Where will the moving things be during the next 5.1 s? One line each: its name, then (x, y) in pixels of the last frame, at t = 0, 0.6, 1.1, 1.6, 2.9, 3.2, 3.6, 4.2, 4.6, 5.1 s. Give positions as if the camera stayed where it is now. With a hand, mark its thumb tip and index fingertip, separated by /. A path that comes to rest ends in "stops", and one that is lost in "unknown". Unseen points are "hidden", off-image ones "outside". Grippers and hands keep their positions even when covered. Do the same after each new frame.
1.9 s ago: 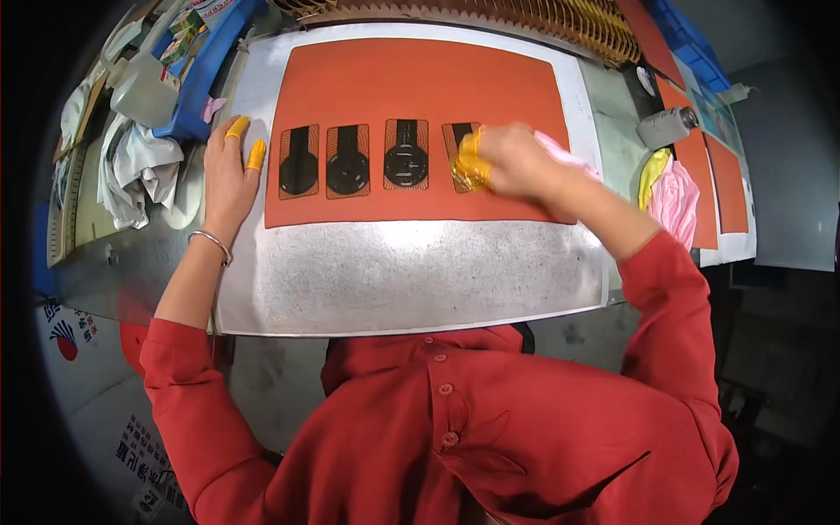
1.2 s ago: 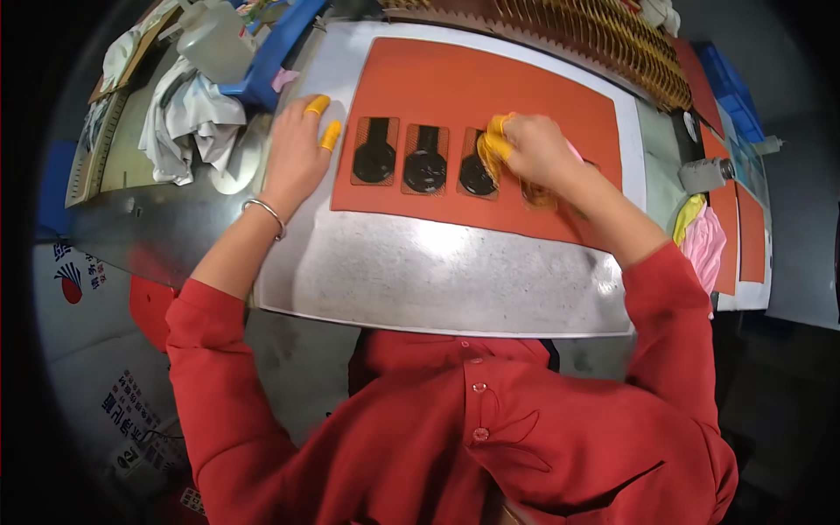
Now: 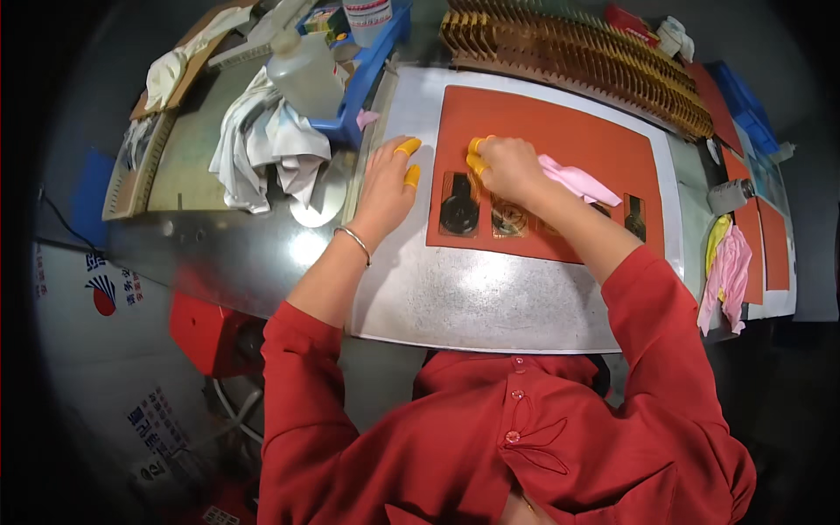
glass panel with black keyhole pattern: (459, 205) (460, 211) (509, 62) (525, 39) hidden hidden hidden hidden hidden hidden
glass panel with black keyhole pattern: (509, 214) (509, 214) (509, 214) (509, 214) (499, 31) (507, 36) (500, 38) hidden hidden hidden
glass panel with black keyhole pattern: (552, 206) (552, 206) (552, 206) (552, 206) (552, 206) (552, 206) (552, 206) (552, 209) (561, 196) (539, 36)
pink cloth with round gray pad: (572, 181) (695, 199) (694, 246) (695, 248) stops
left hand: (413, 174)/(415, 146) (447, 254)/(464, 179) (498, 91)/(514, 22) (512, 63)/(527, 13) (492, 42)/(482, 20) (498, 46)/(492, 26) (497, 47)/(490, 28) (544, 235)/(548, 161) (554, 219)/(567, 149) (527, 57)/(538, 15)
right hand: (478, 162)/(481, 158) (684, 183)/(681, 183) (665, 202)/(662, 202) (662, 204)/(660, 203) (666, 202)/(665, 203) (665, 202)/(664, 202) (662, 203)/(659, 202) (666, 200)/(662, 200) (669, 203)/(667, 201) (666, 207)/(665, 208)

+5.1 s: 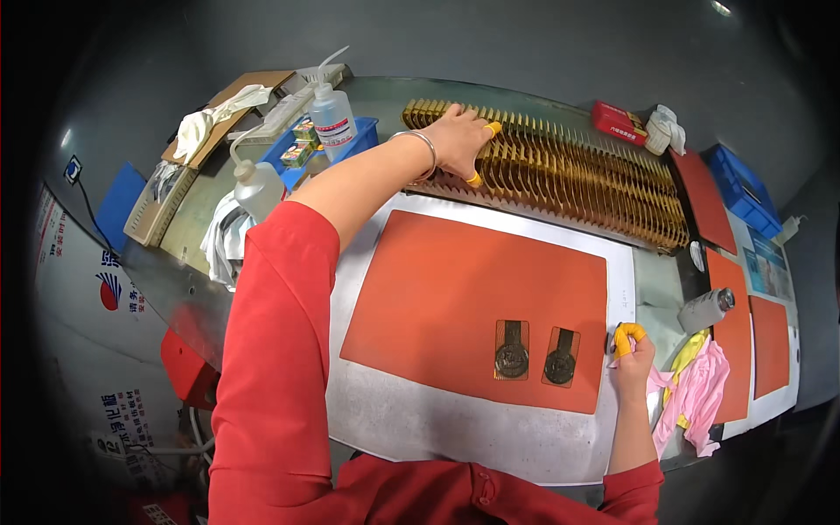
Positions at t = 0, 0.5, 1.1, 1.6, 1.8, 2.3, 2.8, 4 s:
glass panel with black keyhole pattern: (483, 155) (454, 150) (454, 152) (454, 155) hidden hidden hidden hidden
glass panel with black keyhole pattern: (512, 349) (512, 349) (512, 349) (512, 349) (512, 349) (509, 355) (425, 176) hidden
left hand: (470, 178)/(488, 131) (439, 173)/(457, 128) (441, 174)/(456, 134) (439, 181)/(464, 132) (454, 182)/(460, 127) (503, 382)/(505, 318) (424, 205)/(426, 136) (549, 387)/(567, 329)

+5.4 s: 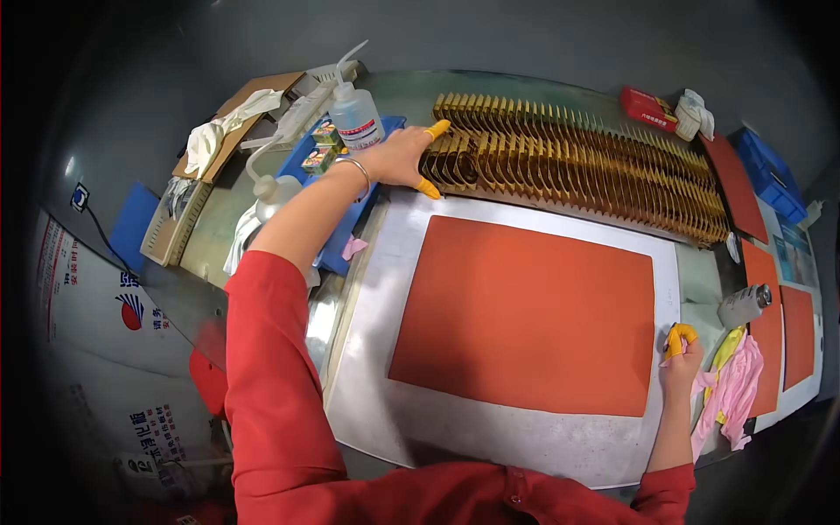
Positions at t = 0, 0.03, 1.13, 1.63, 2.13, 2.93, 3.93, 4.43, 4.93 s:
glass panel with black keyhole pattern: hidden hidden hidden hidden hidden hidden (435, 139) (599, 345) (615, 355)
pink cloth with round gray pad: (667, 361) (666, 361) (669, 358) (668, 360) (669, 361) (670, 359) (665, 360) (695, 375) (694, 376)
left hand: (429, 196)/(442, 122) (435, 196)/(449, 121) (453, 144)/(447, 118) (445, 133)/(439, 116) (469, 186)/(453, 120) (478, 185)/(469, 115) (457, 151)/(430, 93) (591, 378)/(631, 300) (560, 391)/(600, 316)

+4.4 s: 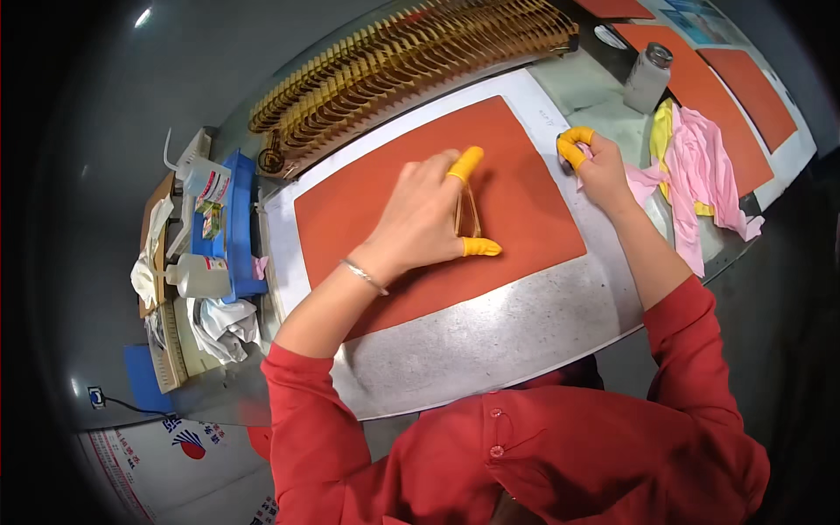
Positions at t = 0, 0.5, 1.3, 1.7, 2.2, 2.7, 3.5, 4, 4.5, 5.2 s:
glass panel with black keyhole pattern: (469, 210) (507, 207) stops
glass panel with black keyhole pattern: hidden hidden (406, 252) (406, 252) (406, 252) (406, 252) (406, 252) (414, 249) (389, 263) (389, 263)
glass panel with black keyhole pattern: hidden hidden (347, 279) (347, 279) (347, 279) (347, 279) (363, 286) (350, 259) stops
glass panel with black keyhole pattern: (272, 157) (272, 157) (272, 157) (262, 164) (340, 279) (348, 270) (323, 283) stops
pink cloth with round gray pad: (633, 180) (635, 182) (645, 182) (648, 180) (646, 178) (597, 171) (590, 188) (580, 248) (471, 351) (255, 279)
left hand: (487, 246)/(469, 148) (476, 275)/(464, 182) (289, 196)/(268, 190) (256, 172)/(248, 177) (361, 303)/(337, 239) (367, 287)/(331, 231) (378, 307)/(353, 249) (431, 256)/(414, 206) (462, 348)/(421, 300) (225, 308)/(200, 307)
right hand: (560, 146)/(558, 147) (558, 143)/(555, 142) (571, 146)/(570, 149) (577, 145)/(573, 145) (577, 143)/(574, 140) (580, 140)/(577, 138) (571, 141)/(567, 144) (564, 179)/(576, 199) (438, 317)/(424, 324) (207, 250)/(210, 257)

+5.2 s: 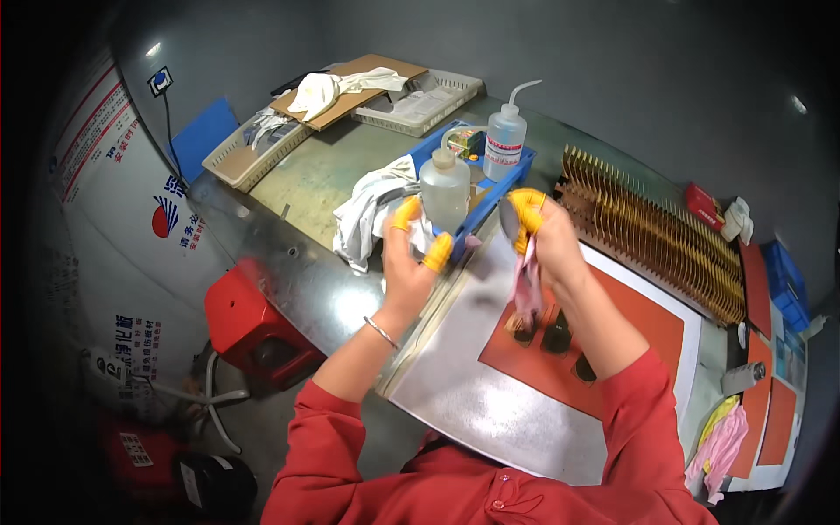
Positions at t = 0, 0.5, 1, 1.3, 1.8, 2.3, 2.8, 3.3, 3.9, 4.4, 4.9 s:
pink cloth with round gray pad: (524, 269) (507, 194) (504, 193) (544, 205) (633, 347) (595, 370) (591, 363) (598, 363) (600, 359) (603, 361) (601, 370)
left hand: (451, 242)/(421, 206) (457, 205)/(425, 181) (453, 200)/(426, 184) (467, 225)/(430, 185) (525, 306)/(537, 287) (483, 264)/(498, 250) (492, 259)/(493, 251) (492, 257)/(488, 257) (490, 258)/(484, 260) (496, 261)/(486, 264) (492, 262)/(489, 258)
right hand: (515, 202)/(506, 206) (506, 130)/(501, 130) (501, 125)/(497, 127) (542, 142)/(539, 152) (568, 315)/(566, 318) (527, 330)/(533, 329) (530, 324)/(531, 320) (536, 322)/(541, 321) (534, 316)/(538, 314) (533, 316)/(536, 315) (528, 335)/(534, 334)

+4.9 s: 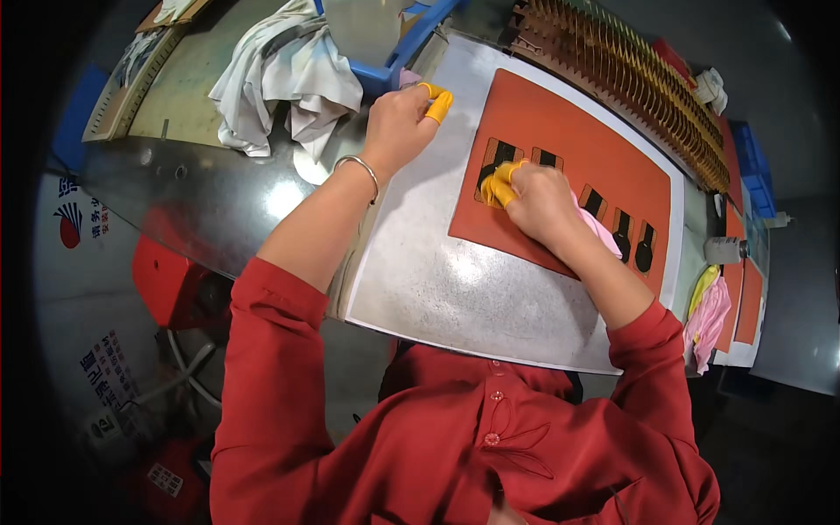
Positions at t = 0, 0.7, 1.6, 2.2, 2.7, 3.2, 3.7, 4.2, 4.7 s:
pink cloth with round gray pad: (598, 232) (595, 239) (585, 183) (602, 201) (595, 222) (591, 193) (599, 202) stops
right hand: (501, 192)/(506, 190) (499, 200)/(509, 200) (508, 168)/(510, 164) (506, 176)/(509, 174) (499, 191)/(506, 189) (509, 168)/(508, 162) (507, 166)/(508, 162) (513, 183)/(513, 179) (515, 180)/(514, 171)

